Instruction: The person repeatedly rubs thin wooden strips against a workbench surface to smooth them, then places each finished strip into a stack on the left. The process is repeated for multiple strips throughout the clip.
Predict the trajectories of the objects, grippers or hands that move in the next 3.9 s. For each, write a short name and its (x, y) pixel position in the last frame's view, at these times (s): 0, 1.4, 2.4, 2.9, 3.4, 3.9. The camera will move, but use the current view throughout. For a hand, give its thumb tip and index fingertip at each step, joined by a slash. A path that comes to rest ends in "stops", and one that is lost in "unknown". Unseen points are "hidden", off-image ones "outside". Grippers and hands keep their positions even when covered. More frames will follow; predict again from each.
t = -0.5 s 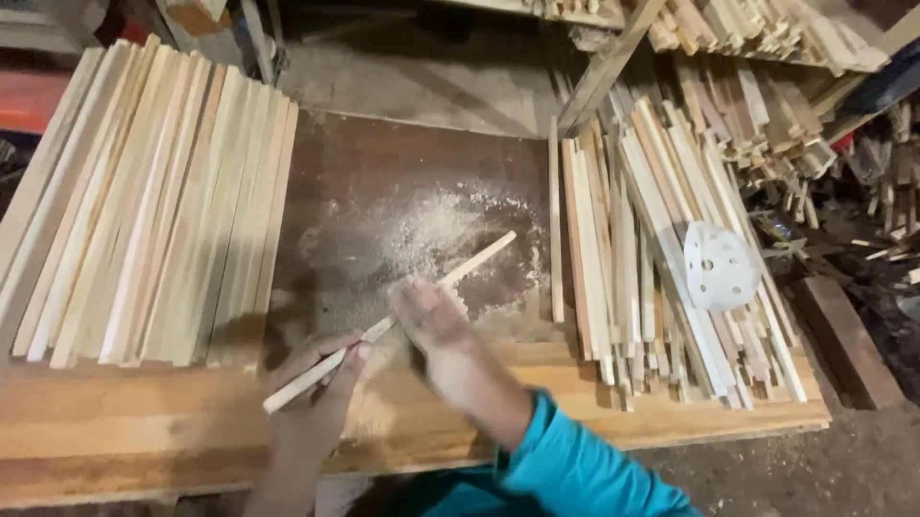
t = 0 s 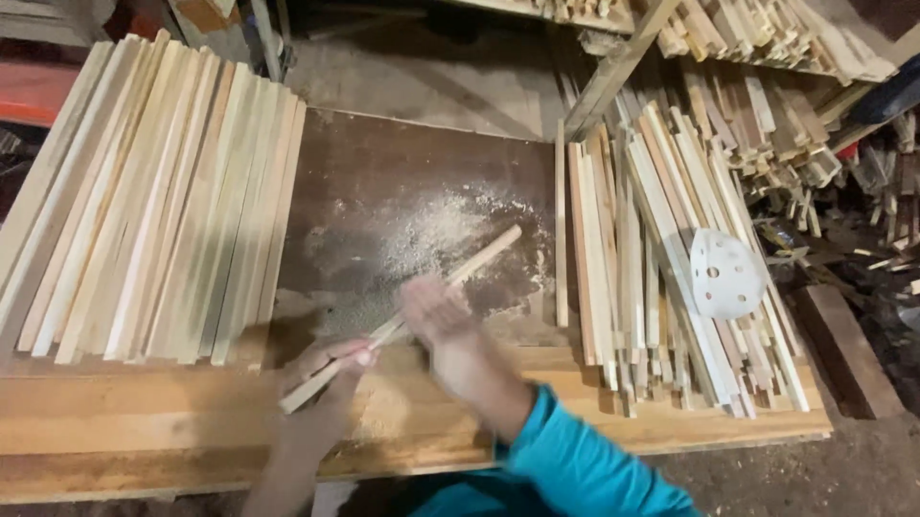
thin pale wooden strip: (401, 319) (302, 319) (394, 311) (388, 327) (382, 335) (383, 336)
left hand: (365, 356)/(370, 343) (379, 332)/(379, 306) (345, 353)/(377, 344) (359, 343)/(365, 353) (357, 356)/(352, 361) (366, 370)/(355, 361)
right hand: (444, 326)/(413, 289) (477, 310)/(472, 299) (510, 272)/(473, 233) (521, 261)/(491, 227) (520, 261)/(492, 221) (500, 268)/(480, 250)

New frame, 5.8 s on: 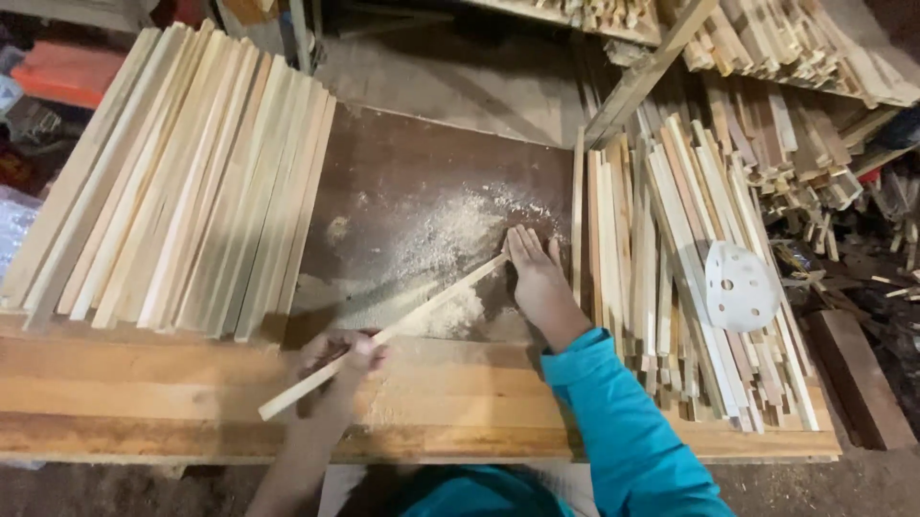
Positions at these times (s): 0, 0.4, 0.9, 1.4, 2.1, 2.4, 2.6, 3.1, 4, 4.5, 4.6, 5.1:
thin pale wooden strip: (388, 333) (392, 332) (405, 342) (410, 343) (418, 345) (422, 345) (414, 348) (247, 203) (84, 177) hidden hidden hidden
thin pale wooden strip: (578, 224) (578, 224) (578, 224) (578, 224) (578, 224) (578, 224) (578, 224) (578, 224) (578, 224) (578, 224) (578, 224) (530, 252)
small folded sandpaper piece: hidden hidden hidden hidden hidden hidden hidden (273, 118) (128, 101) (633, 284) (653, 303) (579, 262)
left hand: (375, 344)/(373, 348) (372, 341)/(372, 348) (384, 370)/(381, 363) (393, 368)/(377, 370) (401, 376)/(400, 359) (405, 382)/(400, 368) (403, 373)/(398, 360) (232, 285)/(217, 275) outside (564, 304)/(554, 290) (600, 299)/(581, 277) (470, 323)/(481, 300)
right hand: (534, 273)/(512, 232) (426, 337)/(413, 298) (427, 343)/(431, 316) (456, 311)/(455, 316) (518, 293)/(494, 252) (439, 349)/(414, 328) (520, 268)/(493, 244) (277, 126)/(278, 119) (125, 108)/(137, 105) (627, 295)/(622, 283) (652, 311)/(641, 295) (587, 286)/(577, 255)

